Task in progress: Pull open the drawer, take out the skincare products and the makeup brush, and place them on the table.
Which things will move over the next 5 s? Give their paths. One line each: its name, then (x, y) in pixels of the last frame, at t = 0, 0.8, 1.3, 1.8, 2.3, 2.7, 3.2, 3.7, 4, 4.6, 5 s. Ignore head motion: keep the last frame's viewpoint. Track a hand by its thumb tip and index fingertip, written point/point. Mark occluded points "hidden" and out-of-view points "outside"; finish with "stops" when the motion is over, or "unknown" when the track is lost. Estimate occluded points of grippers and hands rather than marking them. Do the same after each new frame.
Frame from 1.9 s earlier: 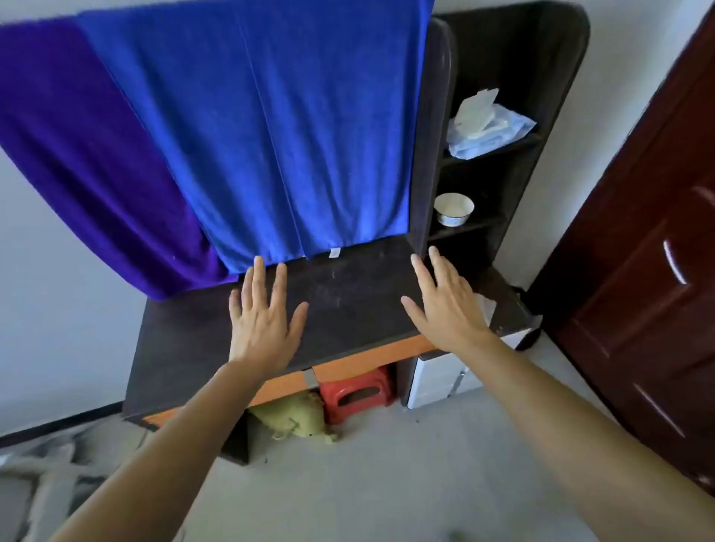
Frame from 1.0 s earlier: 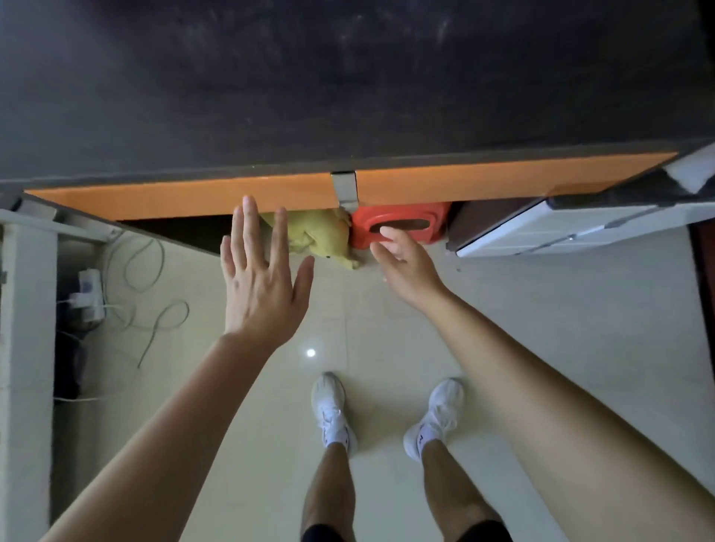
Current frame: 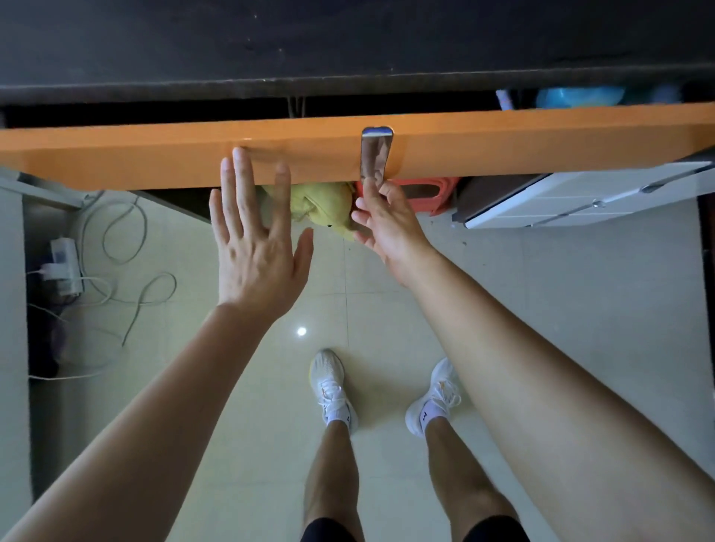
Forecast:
dark drawer with orange front: (375, 143) (367, 231) (376, 254) stops
small white jar: hidden (599, 131) (608, 165) (608, 165) (608, 165) (608, 165) (608, 165) (589, 173) (550, 166) outside outside
purple jar with copper rim: hidden (664, 109) (679, 141) (679, 141) (679, 141) (679, 141) (679, 141) (648, 151) (646, 144) outside outside
teal jar: (579, 98) (588, 268) (598, 314) stops
tall light blue capped bottle: hidden (625, 220) (642, 257) stops
light blue pump bottle: hidden (678, 228) (707, 258) stops
pair of large makeup brushes, white and green handles: hidden (509, 224) (521, 264) stops
bunch of thin black brushes with orange fan brush: hidden (411, 222) (420, 249) stops
short black makeup brush with silver ferrule: hidden (239, 270) (249, 295) stops
slim black brush with silver tip: hidden (229, 252) (237, 277) stops
bunch of three small pink brushes: hidden (303, 258) (312, 280) stops
reddish lip gloss tube with silver cap: hidden (78, 263) (80, 293) stops
small square glass bottle with black cap: hidden (572, 224) (575, 264) stops
left hand: (308, 223)/(276, 168) (326, 359)/(300, 294) (335, 384)/(300, 336) (338, 417)/(296, 346) (425, 307)/(407, 177) (567, 258)/(550, 168) (604, 199)/(595, 123) (578, 200)/(579, 142) (565, 190)/(529, 141) outside outside
right hand: (368, 180)/(365, 184) (380, 342)/(384, 331) (464, 358)/(477, 313) (472, 397)/(479, 338) (654, 331)/(707, 278) (673, 287)/(704, 244) (646, 186)/(639, 122) (647, 183)/(636, 106) (610, 184)/(638, 111) outside outside

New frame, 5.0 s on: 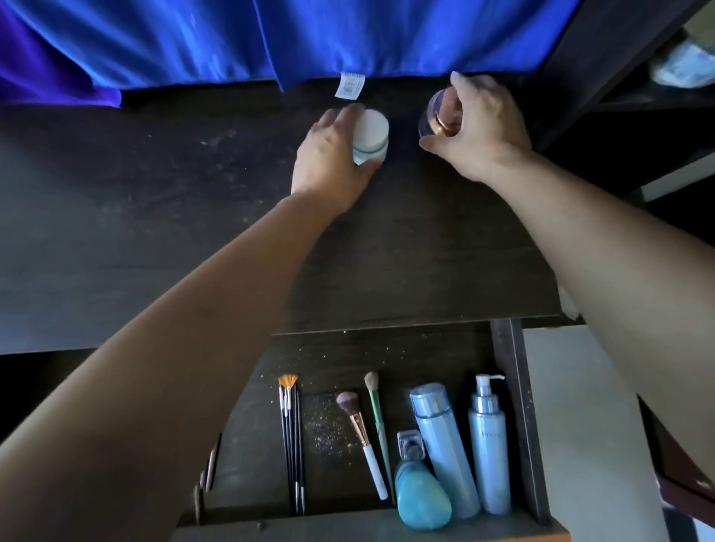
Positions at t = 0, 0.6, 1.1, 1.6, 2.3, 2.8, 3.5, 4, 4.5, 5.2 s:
small white jar: (370, 135) (404, 110) stops
purple jar with copper rim: (442, 116) (449, 112) (460, 119) stops
teal jar: (422, 496) (422, 496) (422, 496) (422, 496) (423, 487) (361, 390) (298, 104) (305, 115) (303, 121) (303, 121)
tall light blue capped bottle: (445, 450) (445, 450) (445, 450) (445, 450) (457, 444) (478, 372) (366, 65) (365, 69) stops
light blue pump bottle: (489, 450) (489, 450) (489, 450) (489, 450) (489, 450) (489, 450) (489, 450) (489, 450) (490, 443) (491, 434)
left hand: (378, 155)/(361, 105) (406, 133)/(390, 68) (332, 307)/(292, 262) (363, 442)/(342, 419) (449, 512)/(410, 455) (385, 427)/(351, 355) (321, 120)/(288, 75) (325, 129)/(297, 89) (347, 384)/(321, 332) (366, 470)/(342, 427)
right hand: (421, 139)/(453, 81) (435, 141)/(459, 61) (450, 294)/(486, 240) (429, 422)/(460, 379) (441, 427)/(473, 390) (452, 367)/(490, 327) (343, 71)/(386, 28) (346, 84)/(397, 41) (435, 355)/(464, 308) (471, 461)/(508, 428)

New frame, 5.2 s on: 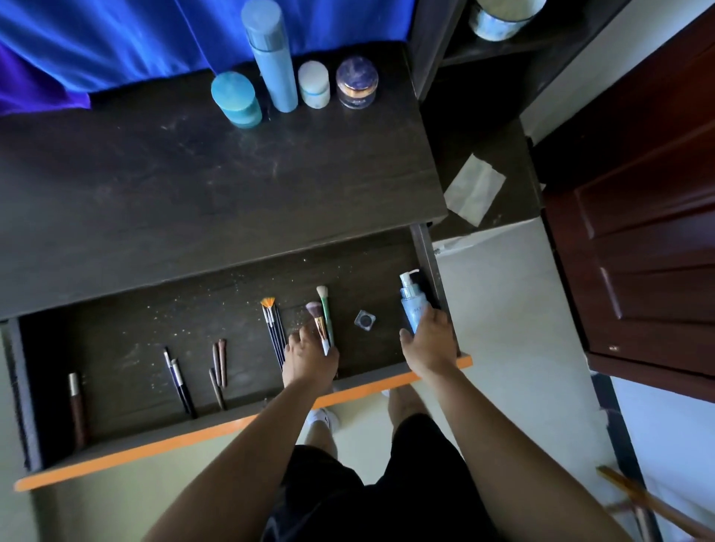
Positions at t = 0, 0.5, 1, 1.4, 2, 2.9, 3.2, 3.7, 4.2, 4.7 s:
light blue pump bottle: (417, 311) (393, 311) (397, 303) (364, 238) (286, 110) (282, 115) stops
pair of large makeup brushes, white and green handles: (324, 324) (324, 323) (316, 322) (216, 251) (170, 157) (210, 151) stops
bunch of thin black brushes with orange fan brush: (276, 335) (276, 335) (276, 335) (276, 335) (276, 335) (276, 335) (276, 335) (276, 335) (251, 343) (251, 344)
short black makeup brush with silver ferrule: (183, 387) (183, 387) (183, 387) (183, 387) (183, 387) (183, 387) (183, 387) (183, 387) (194, 365) (196, 362)
slim black brush with silver tip: (174, 378) (174, 378) (174, 378) (174, 378) (174, 378) (174, 378) (174, 378) (174, 378) (192, 354) (193, 351)
left hand: (332, 348)/(312, 328) (331, 325)/(310, 323) (318, 314)/(309, 307) (219, 241)/(211, 228) (170, 143)/(156, 154) (180, 182)/(134, 151) (175, 299)/(143, 269) (192, 379)/(159, 369) (194, 369)/(188, 361) (197, 367)/(189, 360)
right hand: (403, 329)/(428, 305) (386, 323)/(401, 304) (386, 314)/(404, 293) (337, 247)/(368, 214) (257, 115)/(285, 85) (278, 148)/(311, 107) (290, 270)/(310, 236) (274, 349)/(292, 323) (268, 346)/(278, 334) (266, 344)/(274, 335)

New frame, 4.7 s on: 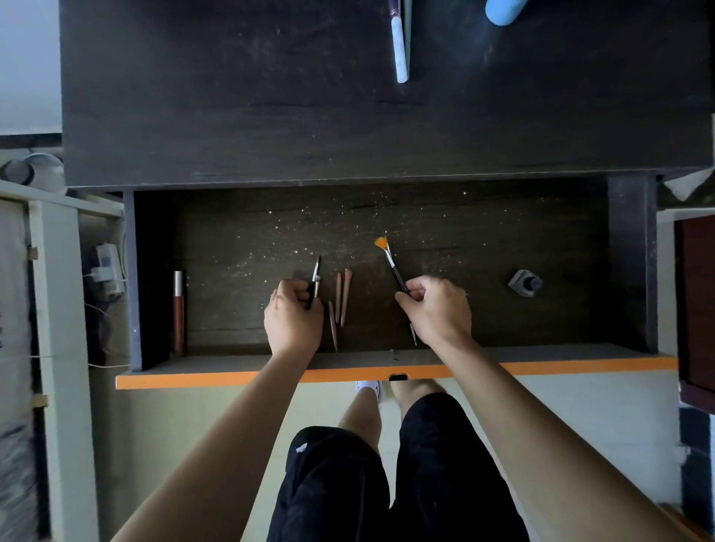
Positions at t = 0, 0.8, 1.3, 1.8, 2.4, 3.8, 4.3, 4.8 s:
bunch of thin black brushes with orange fan brush: (400, 285) (433, 189) (432, 61) (440, 63) stops
short black makeup brush with silver ferrule: (313, 293) (315, 193) (317, 76) (319, 87) stops
slim black brush with silver tip: (314, 279) (317, 295) (317, 295) (317, 295) (315, 290) (257, 89) (310, 83) (310, 83)
long thin black double-ended brush: hidden (403, 288) (403, 288) (403, 288) (395, 290) (368, 91) (427, 71) (427, 71)
left hand: (314, 300)/(304, 288) (322, 189)/(325, 186) (340, 88)/(314, 86) (335, 182)/(308, 145) (312, 297)/(312, 289) (258, 97)/(257, 90) (274, 75)/(257, 76) (286, 244)/(266, 229)
right hand: (400, 290)/(407, 282) (427, 196)/(429, 194) (425, 74)/(454, 50) (418, 156)/(449, 112) (396, 297)/(403, 288) (370, 100)/(369, 109) (435, 64)/(446, 59) (361, 248)/(382, 250)

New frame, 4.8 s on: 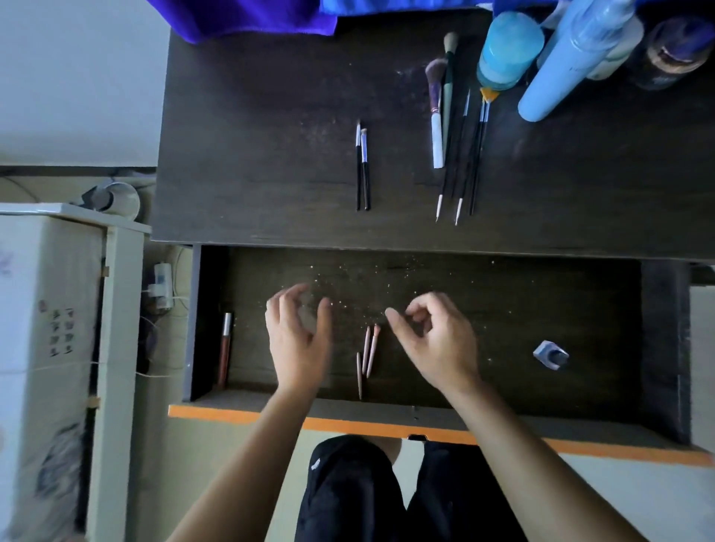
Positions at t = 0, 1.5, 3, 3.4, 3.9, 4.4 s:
bunch of three small pink brushes: (366, 358) (334, 352) (391, 166) stops
reddish lip gloss tube with silver cap: (225, 350) (265, 333) (297, 176) stops
small square glass bottle with black cap: (551, 355) (551, 355) (551, 355) (551, 355) (550, 356) (652, 299)
left hand: (325, 302)/(309, 288) (271, 334)/(267, 327) (298, 273)/(274, 229) (377, 350)/(369, 298) (514, 348)/(520, 299) (567, 296)/(563, 258)
right hand: (391, 313)/(410, 314) (327, 365)/(333, 363) (361, 260)/(398, 224) (444, 356)/(483, 340) (539, 352)/(573, 331) (632, 298)/(659, 282)

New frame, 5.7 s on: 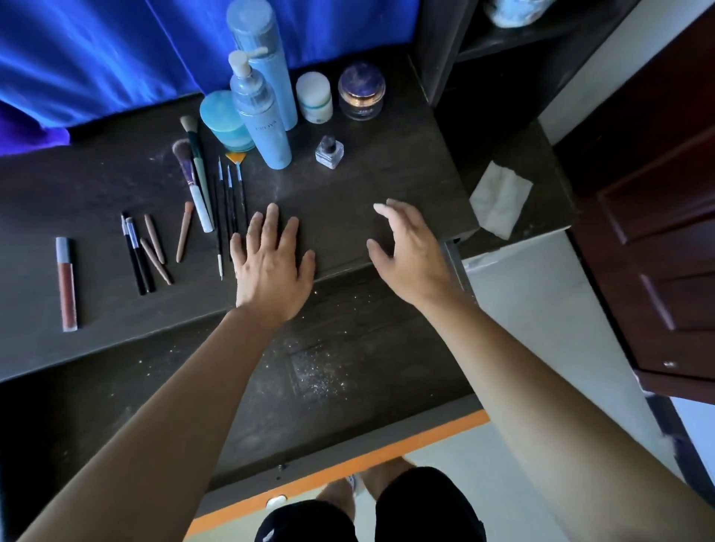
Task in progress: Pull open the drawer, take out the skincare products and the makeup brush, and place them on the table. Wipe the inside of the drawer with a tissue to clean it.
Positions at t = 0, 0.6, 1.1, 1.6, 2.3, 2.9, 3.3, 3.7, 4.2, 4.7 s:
white tissue: (499, 200) (499, 200) (495, 197) (517, 230) (391, 353) (365, 286) (413, 289) (376, 319) (345, 300) (363, 296)
left hand: (309, 253)/(291, 219) (447, 252)/(426, 220) (466, 222)/(440, 198) (468, 238)/(438, 216) (343, 384)/(326, 357) (335, 392)/(320, 363) (334, 392)/(321, 364) (333, 392)/(320, 363) (314, 394)/(294, 365) (277, 402)/(254, 380)
right hand: (373, 241)/(380, 207) (518, 249)/(527, 231) (496, 215)/(503, 206) (531, 222)/(530, 217) (400, 372)/(408, 351) (352, 313)/(359, 276) (398, 318)/(413, 279) (374, 358)/(366, 316) (338, 336)/(333, 290) (357, 334)/(346, 288)

